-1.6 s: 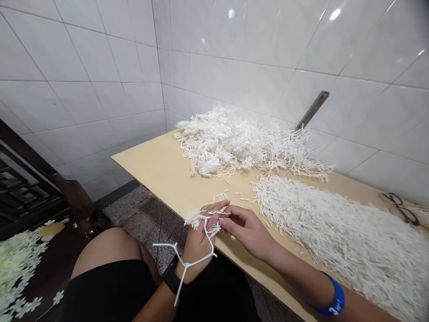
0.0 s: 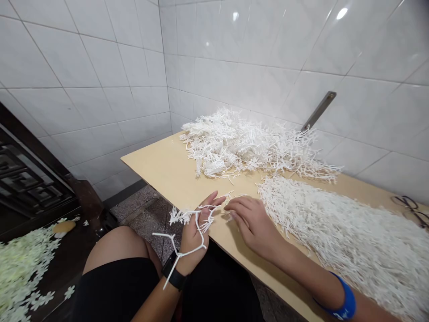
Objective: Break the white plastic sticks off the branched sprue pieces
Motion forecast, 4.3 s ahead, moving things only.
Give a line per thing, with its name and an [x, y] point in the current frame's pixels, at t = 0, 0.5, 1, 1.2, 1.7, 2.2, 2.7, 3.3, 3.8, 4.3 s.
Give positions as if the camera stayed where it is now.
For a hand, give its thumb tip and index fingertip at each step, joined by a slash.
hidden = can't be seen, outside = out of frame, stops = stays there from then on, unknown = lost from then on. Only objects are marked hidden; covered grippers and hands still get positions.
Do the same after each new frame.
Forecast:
white branched plastic sprue with long stem: [191, 231] [203, 234] [201, 226] [164, 209] [195, 220] [214, 235] [219, 215] [218, 227] [217, 229] [195, 213]
left hand: [207, 207]/[215, 193] [219, 213]/[228, 215] [213, 206]/[218, 214] [186, 195]/[195, 198] [215, 209]/[226, 217] [235, 256]/[227, 273] [224, 228]/[228, 204] [222, 218]/[232, 211] [222, 215]/[232, 220] [190, 200]/[197, 206]
right hand: [234, 215]/[223, 213] [222, 226]/[236, 248] [226, 231]/[241, 246] [235, 218]/[242, 231] [244, 203]/[233, 198] [229, 218]/[232, 224] [229, 218]/[228, 217] [224, 224]/[221, 233] [224, 226]/[238, 250] [238, 209]/[231, 208]

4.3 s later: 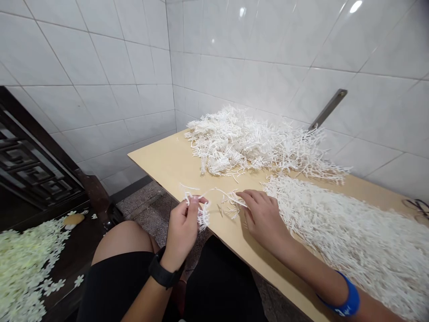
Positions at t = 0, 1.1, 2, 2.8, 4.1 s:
white branched plastic sprue with long stem: [200, 209] [213, 226] [220, 227] [216, 224] [208, 214]
left hand: [195, 196]/[202, 202] [221, 209]/[236, 209] [229, 215]/[244, 212] [223, 211]/[237, 214] [212, 198]/[218, 207]
right hand: [242, 207]/[235, 205] [236, 222]/[245, 242] [228, 228]/[242, 246] [235, 231]/[250, 244] [234, 231]/[241, 250]

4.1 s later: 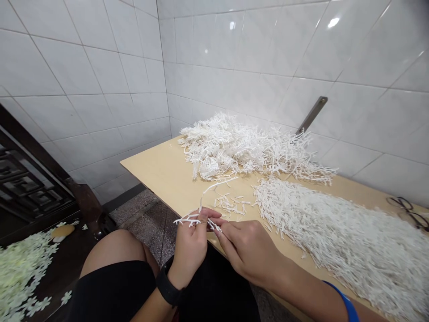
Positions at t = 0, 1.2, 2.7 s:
white branched plastic sprue with long stem: [198, 219] [165, 198] [150, 197]
left hand: [202, 203]/[208, 211] [174, 192]/[185, 199] [160, 195]/[160, 187]
right hand: [222, 234]/[230, 253] [249, 195]/[239, 194] [233, 205]/[229, 191]

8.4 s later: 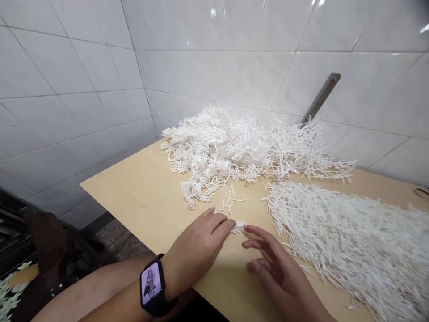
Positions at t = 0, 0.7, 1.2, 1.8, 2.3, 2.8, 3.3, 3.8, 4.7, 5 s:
bushy white plastic sprue cluster: [237, 227] [237, 250] [243, 260] [242, 250] [251, 244] [238, 242] [241, 247] stops
left hand: [225, 235]/[236, 229] [228, 248]/[231, 245] [236, 260]/[235, 263] [227, 251]/[242, 252] [253, 251]/[257, 272] [238, 236]/[230, 256] [252, 263]/[250, 270] [247, 258]/[244, 265] [247, 255]/[251, 250] [250, 267]/[248, 238]
right hand: [256, 259]/[247, 231] [253, 254]/[251, 267] [246, 268]/[243, 258] [245, 275]/[246, 268] [248, 271]/[249, 265] [247, 258]/[253, 285] [250, 262]/[246, 262] [247, 262]/[249, 271] [249, 268]/[246, 272] [250, 265]/[248, 275]

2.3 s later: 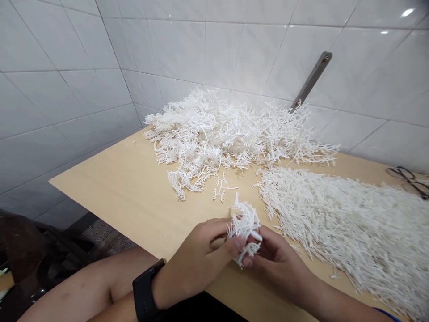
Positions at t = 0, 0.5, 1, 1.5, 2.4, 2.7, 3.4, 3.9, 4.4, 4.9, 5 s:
bushy white plastic sprue cluster: [244, 231] [230, 230] [234, 235] [234, 233] [234, 231] [233, 233] [227, 234] [211, 226] [228, 237] [197, 223] [201, 221]
left hand: [246, 239]/[250, 258] [230, 225]/[223, 245] [245, 250]/[243, 256] [240, 245]/[237, 252] [239, 243]/[243, 237] [243, 253]/[240, 225] [234, 243]/[241, 257] [221, 218]/[231, 231] [242, 255]/[251, 222] [211, 216]/[223, 230] [208, 210]/[222, 219]
right hand: [241, 259]/[242, 251] [240, 245]/[246, 270] [243, 249]/[239, 249] [240, 250]/[242, 257] [242, 254]/[239, 259] [242, 251]/[241, 261] [242, 259]/[245, 273] [256, 244]/[258, 259] [242, 250]/[237, 253] [251, 267]/[270, 286] [255, 256]/[262, 273]

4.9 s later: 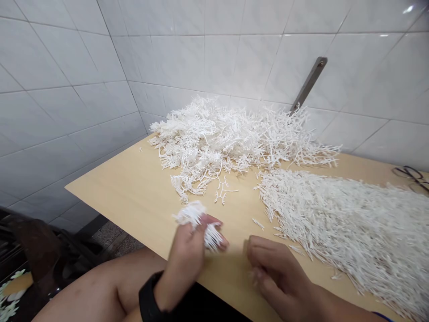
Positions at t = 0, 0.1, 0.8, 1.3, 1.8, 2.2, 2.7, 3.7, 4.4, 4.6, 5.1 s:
bushy white plastic sprue cluster: [200, 224] [203, 222] [226, 240] [219, 227] [215, 231] [218, 230] [228, 233] [225, 234] [201, 220] [208, 220] [237, 240]
left hand: [212, 218]/[225, 232] [210, 212]/[224, 221] [237, 248]/[250, 239] [225, 229]/[239, 219] [218, 224]/[232, 258] [226, 232]/[237, 216] [230, 233]/[244, 253] [237, 242]/[246, 228] [213, 218]/[226, 216] [227, 229]/[239, 243] [243, 254]/[246, 263]
right hand: [251, 266]/[269, 284] [255, 256]/[262, 272] [243, 256]/[250, 279] [257, 237]/[244, 232] [249, 276]/[276, 293] [248, 246]/[236, 240] [246, 264]/[272, 283] [240, 263]/[236, 271] [261, 227]/[247, 221] [254, 238]/[242, 226] [247, 247]/[245, 242]

